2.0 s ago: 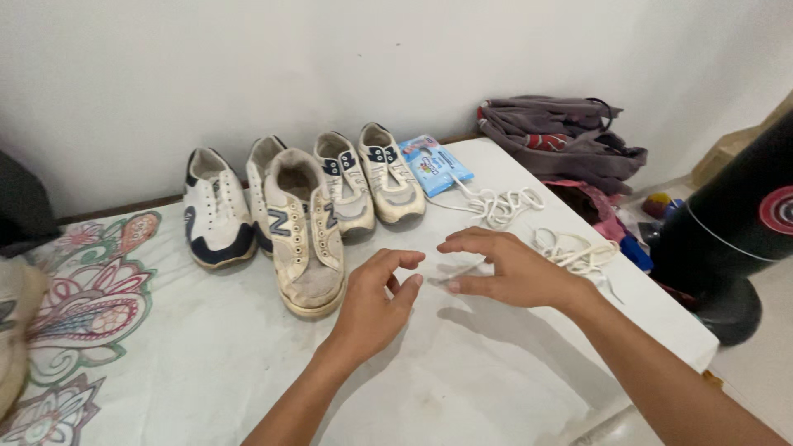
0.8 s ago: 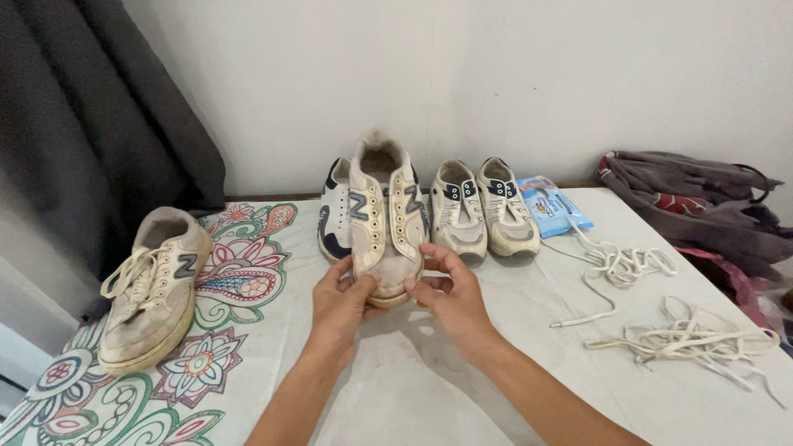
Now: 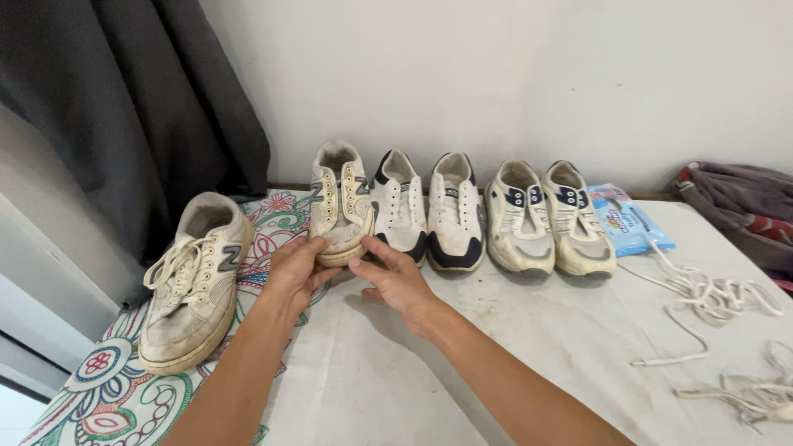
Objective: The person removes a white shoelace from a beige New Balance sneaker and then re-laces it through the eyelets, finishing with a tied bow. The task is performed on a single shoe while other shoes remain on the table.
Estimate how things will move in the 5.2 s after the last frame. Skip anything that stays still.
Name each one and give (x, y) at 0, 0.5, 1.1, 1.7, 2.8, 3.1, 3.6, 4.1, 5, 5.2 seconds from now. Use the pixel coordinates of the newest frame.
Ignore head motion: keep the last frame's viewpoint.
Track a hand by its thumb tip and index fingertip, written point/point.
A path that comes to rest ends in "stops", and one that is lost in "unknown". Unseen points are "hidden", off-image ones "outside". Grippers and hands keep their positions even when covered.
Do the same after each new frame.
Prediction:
beige New Balance sneaker with lace: (195, 282) (195, 282) (195, 282) (232, 286) (433, 281) (482, 320) (497, 344) (505, 364) (489, 269) (494, 265)
left hand: (324, 239)/(330, 237) (318, 237)/(321, 234) (234, 247)/(227, 233) (186, 293)/(173, 292) (402, 305)/(387, 267) (470, 330)/(449, 300) (487, 356)/(473, 320) (491, 357)/(481, 334) (479, 271)/(463, 227) (480, 270)/(465, 227)
right hand: (352, 262)/(363, 239) (332, 270)/(346, 243) (340, 268)/(345, 246) (231, 311)/(241, 298) (431, 275)/(449, 253) (499, 304)/(506, 297) (528, 310)/(531, 321) (542, 325)/(543, 341) (523, 247)/(527, 251) (527, 244)/(524, 248)

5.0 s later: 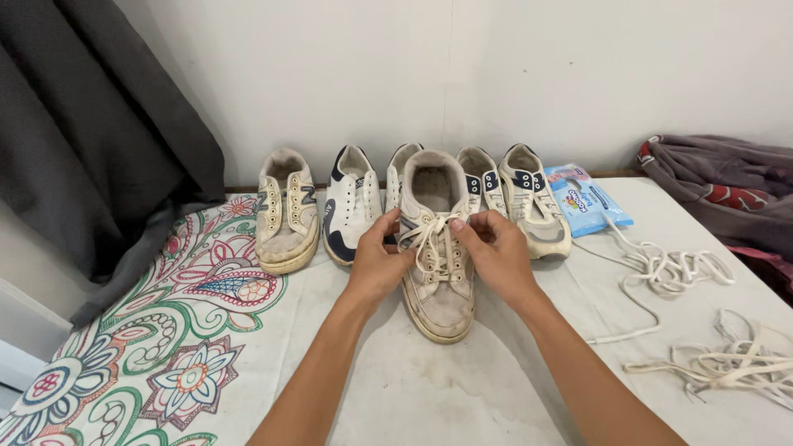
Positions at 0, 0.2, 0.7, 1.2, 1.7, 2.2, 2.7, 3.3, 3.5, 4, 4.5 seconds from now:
beige New Balance sneaker with lace: (436, 250) (441, 245) (441, 246) (450, 242) (447, 243) (462, 241) (516, 224) (477, 230) (462, 232) (448, 251) (449, 254)
white shoelace of beige sneaker: (434, 238) (434, 238) (444, 227) (447, 225) (448, 221) (469, 215) (469, 215) (469, 215) (469, 215) (469, 215) (459, 225)
left hand: (415, 252)/(399, 207) (417, 250)/(402, 208) (431, 241)/(425, 218) (440, 243)/(422, 209) (433, 220)/(434, 202) (439, 224)/(428, 185) (403, 192)/(403, 174) (406, 202)/(413, 191) (421, 213)/(422, 204) (424, 236)/(413, 214) (428, 244)/(413, 206)
right hand: (457, 224)/(463, 228) (462, 220)/(462, 225) (458, 230)/(469, 219) (464, 225)/(469, 215) (454, 231)/(463, 214) (474, 227)/(495, 192) (502, 208)/(497, 189) (494, 202)/(499, 179) (484, 215)/(495, 183) (461, 234)/(470, 199) (463, 242)/(480, 234)

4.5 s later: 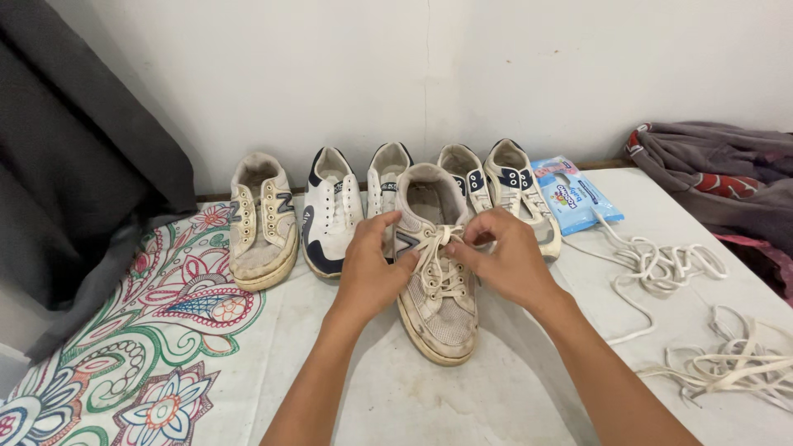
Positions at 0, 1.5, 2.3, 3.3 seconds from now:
white shoelace of beige sneaker: (439, 248) (465, 244) (469, 242) (453, 259)
left hand: (414, 254)/(396, 213) (438, 306)/(437, 229) (438, 307)/(438, 234) (432, 293)/(413, 269)
right hand: (451, 250)/(469, 240) (551, 180)/(565, 172) (519, 188)/(515, 209) (464, 264)/(445, 239)

